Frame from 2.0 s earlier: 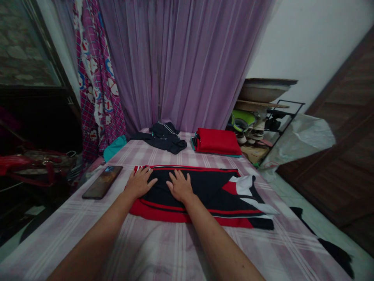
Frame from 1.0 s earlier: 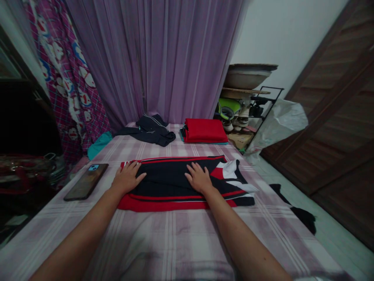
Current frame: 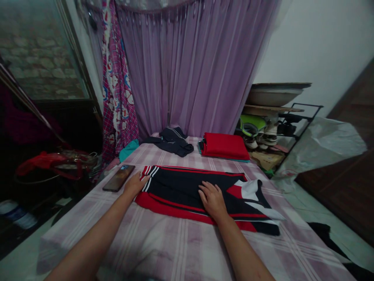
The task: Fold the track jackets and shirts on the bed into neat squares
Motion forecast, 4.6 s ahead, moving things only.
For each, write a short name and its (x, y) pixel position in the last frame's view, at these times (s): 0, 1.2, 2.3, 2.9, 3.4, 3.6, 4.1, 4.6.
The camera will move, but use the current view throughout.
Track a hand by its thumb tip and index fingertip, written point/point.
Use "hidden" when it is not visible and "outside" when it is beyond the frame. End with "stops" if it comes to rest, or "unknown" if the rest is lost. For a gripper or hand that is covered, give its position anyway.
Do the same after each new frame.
red and navy track jacket: (199, 197) (205, 197) (214, 194) (189, 181) (184, 184) (183, 184) (190, 192) (189, 178)
right hand: (200, 191)/(197, 187) (221, 183)/(216, 178) (246, 189)/(260, 184) (208, 155)/(208, 148) (201, 229)/(199, 199) (205, 215)/(197, 198) (224, 191)/(217, 195) (202, 178)/(204, 170)

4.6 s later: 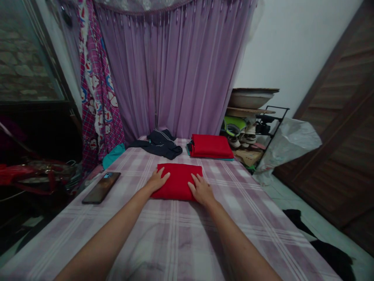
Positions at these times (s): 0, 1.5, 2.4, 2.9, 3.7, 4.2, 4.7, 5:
red and navy track jacket: (178, 182) (179, 185) (209, 139) stops
navy and teal track jacket: (160, 144) (160, 144) (160, 144) (160, 144) (160, 169) (186, 183) (180, 184) (182, 187)
left hand: (167, 172)/(162, 167) (164, 176)/(161, 179) (190, 141)/(185, 140) (167, 160)/(167, 157) (183, 186)/(184, 187) (179, 178)/(181, 176) (145, 177)/(145, 177) (143, 180)/(143, 184)
right hand: (191, 181)/(193, 173) (198, 183)/(198, 186) (220, 137)/(225, 132) (211, 148)/(214, 143) (190, 177)/(194, 170) (236, 179)/(236, 175) (195, 167)/(194, 158) (184, 170)/(183, 172)

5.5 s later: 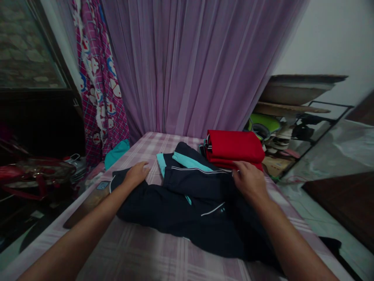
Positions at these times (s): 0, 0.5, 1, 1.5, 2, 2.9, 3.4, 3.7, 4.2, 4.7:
navy and teal track jacket: (196, 205) (195, 206) (168, 210) (173, 204) (168, 204) (176, 197) (183, 194) (189, 202) (185, 203) (171, 215)
left hand: (150, 167)/(148, 163) (161, 161)/(160, 152) (122, 180)/(124, 177) (117, 180)/(119, 177) (122, 179)/(121, 172) (149, 160)/(146, 154) unknown
right hand: (234, 168)/(231, 162) (204, 175)/(204, 176) (187, 150)/(187, 141) (191, 151)/(189, 150) (196, 162)/(196, 163) (245, 200)/(249, 196) (271, 193)/(272, 190) (263, 191)/(264, 183) (228, 194)/(224, 189) (218, 178)/(215, 174)

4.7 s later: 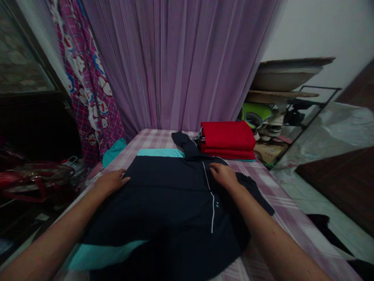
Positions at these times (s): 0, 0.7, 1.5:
navy and teal track jacket: (169, 207) (175, 202) (171, 197)
left hand: (130, 178)/(126, 173) (153, 161)/(150, 155) (137, 220)/(142, 207)
right hand: (212, 169)/(209, 166) (194, 163)/(193, 157) (172, 275)/(169, 249)

